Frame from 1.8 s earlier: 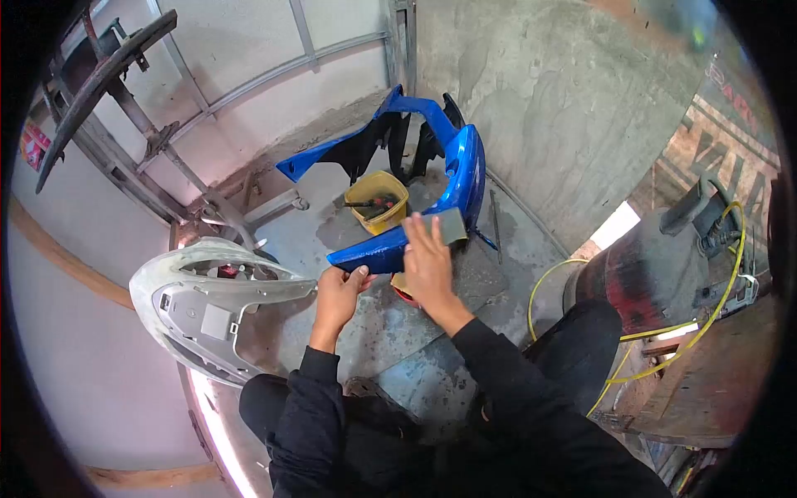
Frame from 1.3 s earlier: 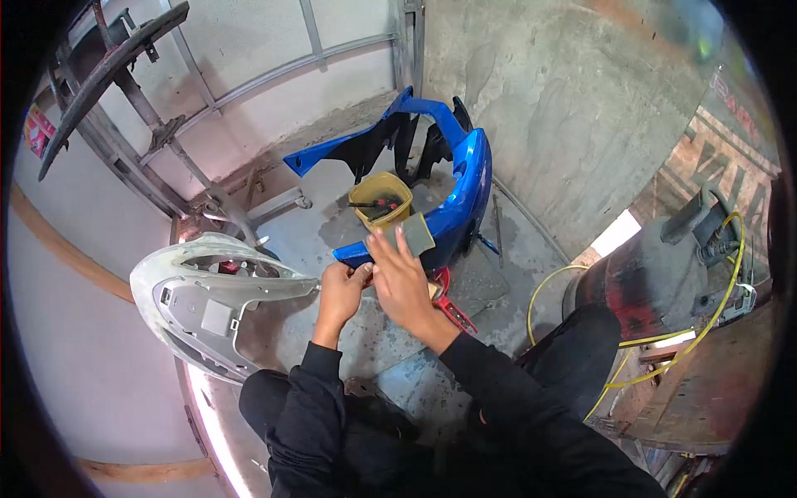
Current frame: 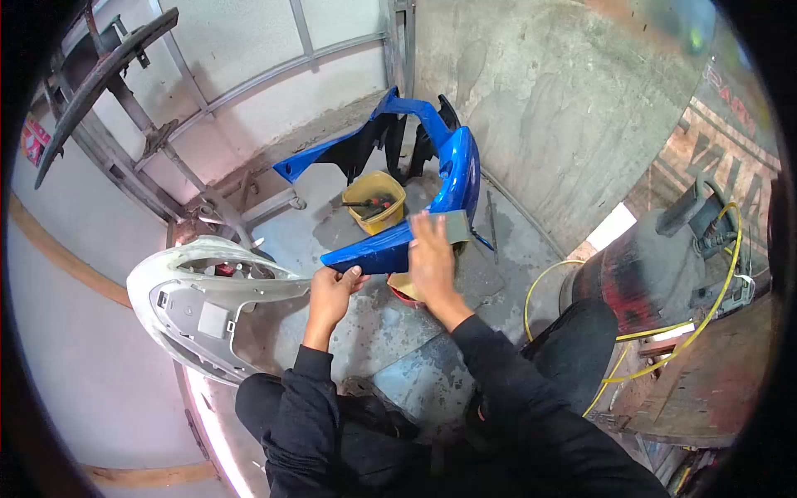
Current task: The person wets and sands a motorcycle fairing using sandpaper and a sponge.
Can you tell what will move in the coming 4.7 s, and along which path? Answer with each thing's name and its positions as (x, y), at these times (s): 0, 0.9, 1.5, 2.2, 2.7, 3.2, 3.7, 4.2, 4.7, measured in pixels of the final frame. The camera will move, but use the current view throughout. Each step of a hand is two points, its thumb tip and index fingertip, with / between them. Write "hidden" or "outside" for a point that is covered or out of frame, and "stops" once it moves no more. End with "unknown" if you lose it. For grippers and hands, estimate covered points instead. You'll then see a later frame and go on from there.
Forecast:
grey sandpaper with yellow backing: (450, 228) (454, 234) (459, 232) (460, 237) (459, 231) (446, 224) (435, 226) (457, 219) (409, 239)
right hand: (414, 244)/(416, 218) (423, 246)/(425, 220) (437, 245)/(443, 218) (425, 258)/(426, 229) (434, 247)/(438, 221) (411, 251)/(410, 225) (405, 257)/(398, 232) (421, 245)/(420, 218) (381, 276)/(370, 248)

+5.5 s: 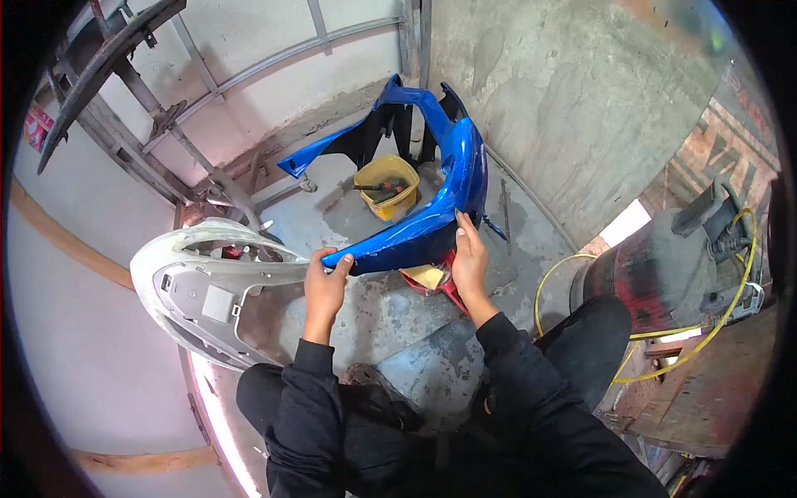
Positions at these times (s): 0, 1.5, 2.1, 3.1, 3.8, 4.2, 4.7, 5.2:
blue motorcycle fairing: (461, 174) (417, 181) (410, 177) (405, 170) (411, 178) (425, 161) (422, 161) (419, 168)
grey sandpaper with yellow backing: (462, 222) (461, 203) (436, 262) hidden (436, 205) (447, 198) (439, 207) (461, 212)
left hand: (347, 257)/(334, 252) (378, 293)/(363, 264) (381, 275)/(364, 255) (375, 269)/(359, 249) (390, 280)/(369, 259) (405, 280)/(379, 265) (389, 279)/(368, 263) (410, 275)/(384, 265)
right hand: (463, 230)/(460, 214) (437, 220)/(451, 187) (446, 264)/(438, 262) (425, 250)/(424, 246) (444, 219)/(436, 205) (441, 221)/(425, 197) (435, 240)/(416, 214) (446, 231)/(440, 201)

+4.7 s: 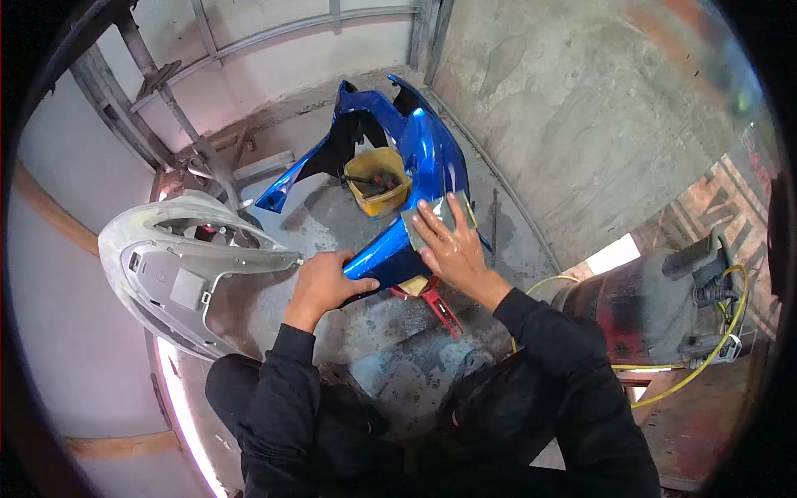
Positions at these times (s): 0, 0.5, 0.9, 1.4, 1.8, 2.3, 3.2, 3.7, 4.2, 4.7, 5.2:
grey sandpaper with yellow backing: (438, 217) (461, 226) (460, 210) (461, 204) (455, 214) (461, 201) (464, 204) (458, 216) (458, 203) (476, 208) (458, 213)
left hand: (375, 287)/(353, 265) (399, 286)/(370, 270) (404, 284)/(376, 268) (409, 283)/(380, 268) (409, 283)/(380, 270) (411, 284)/(382, 272) (409, 285)/(382, 270) stops
right hand: (428, 250)/(413, 220) (441, 243)/(442, 211) (447, 234)/(437, 203) (434, 232)/(431, 202) (424, 238)/(426, 212) (429, 224)/(434, 199) (435, 231)/(435, 203) (432, 246)/(425, 220) (428, 232)/(427, 205) (440, 230)/(440, 202) (427, 241)/(425, 212)

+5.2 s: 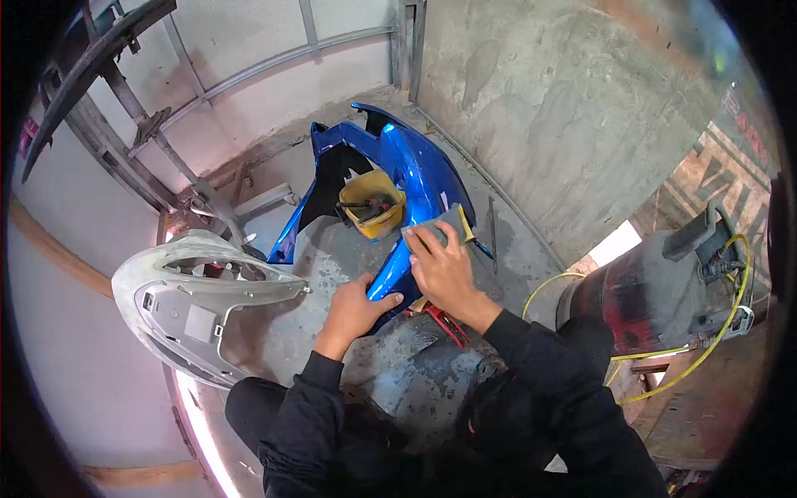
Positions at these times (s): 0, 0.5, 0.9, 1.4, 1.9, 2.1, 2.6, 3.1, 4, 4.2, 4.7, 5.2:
blue motorcycle fairing: (416, 183) (408, 184) (409, 184) (407, 184) (413, 183) (418, 185) (413, 185) (416, 185) (423, 193) (426, 202) (422, 217) (429, 215)
grey sandpaper with yellow backing: (443, 228) (455, 222) (455, 231) (448, 229) (448, 214) (454, 224) (446, 230) (450, 219) (466, 227) (467, 232) hidden hidden
left hand: (401, 299)/(376, 290) (400, 296)/(374, 289) (400, 297)/(375, 290) (397, 296)/(373, 288) (402, 300)/(376, 291) (399, 300)/(374, 291) (405, 296)/(377, 287) (412, 295)/(386, 287) (414, 287)/(393, 275) (405, 296)/(399, 277) (405, 307)/(406, 289) (394, 216)/(408, 185)
right hand: (416, 258)/(411, 231) (425, 246)/(423, 218) (426, 255)/(423, 227) (420, 256)/(416, 228) (421, 239)/(417, 214) (424, 253)/(421, 229) (421, 254)/(417, 229) (423, 245)/(419, 219) (451, 241)/(457, 237) (409, 264)/(462, 244) (408, 279)/(458, 249) (412, 276)/(459, 247)

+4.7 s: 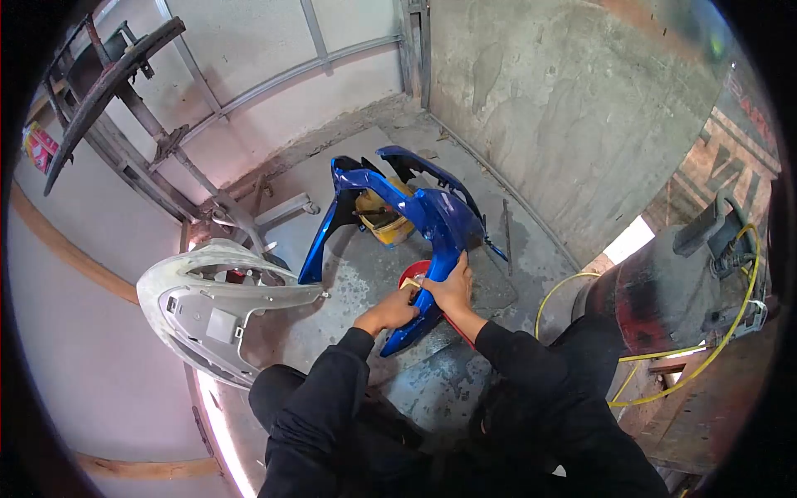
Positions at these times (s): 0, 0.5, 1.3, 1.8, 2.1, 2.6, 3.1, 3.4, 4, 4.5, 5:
blue motorcycle fairing: (432, 222) (438, 219) (408, 105) (356, 150) (327, 180) (349, 199) (371, 192) (381, 179) (382, 173) stops
grey sandpaper with yellow backing: hidden hidden (504, 139) (425, 115) (414, 162) (412, 174) (450, 158) (452, 178) (442, 178) (450, 163) (470, 154)
left hand: (417, 308)/(418, 292) (403, 221)/(415, 191) (380, 136)/(358, 101) (335, 232)/(302, 208) (335, 282)/(304, 273) (360, 291)/(335, 278) (382, 286)/(378, 264) (390, 277)/(386, 257) (391, 274)/(385, 250) (390, 269)/(389, 250) (387, 263)/(385, 243)
right hand: (419, 282)/(468, 252) (424, 279)/(469, 250) (461, 161)/(480, 116) (424, 169)/(391, 126) (393, 215)/(359, 177) (398, 224)/(364, 189) (432, 207)/(411, 162) (428, 223)/(413, 175) (424, 223)/(413, 178) (428, 209)/(412, 162) (446, 196)/(430, 150)

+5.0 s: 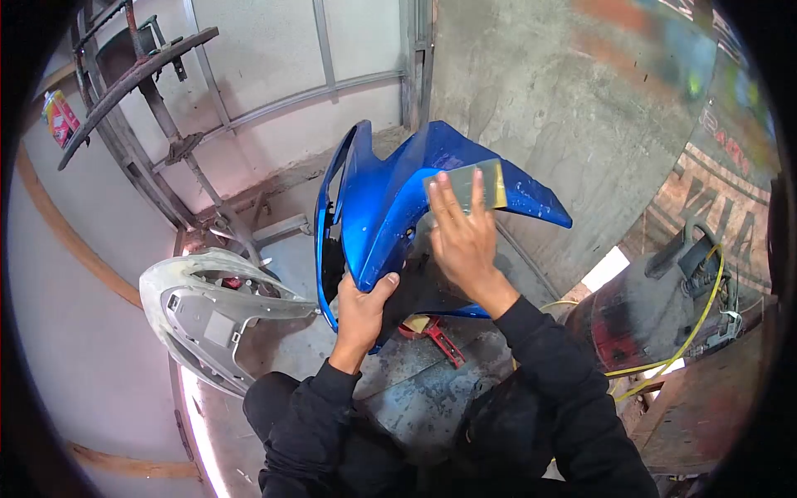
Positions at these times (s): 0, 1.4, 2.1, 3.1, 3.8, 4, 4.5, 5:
grey sandpaper with yellow backing: (466, 188) (456, 197) (441, 201) (464, 173) (439, 185) (454, 170) (448, 194) (432, 204)
right hand: (444, 222)/(434, 183) (433, 230)/(424, 191) (425, 236)/(411, 197) (438, 209)/(430, 171) (421, 221)/(405, 186) (432, 209)/(417, 174) (430, 231)/(412, 198) (413, 241)/(399, 203)

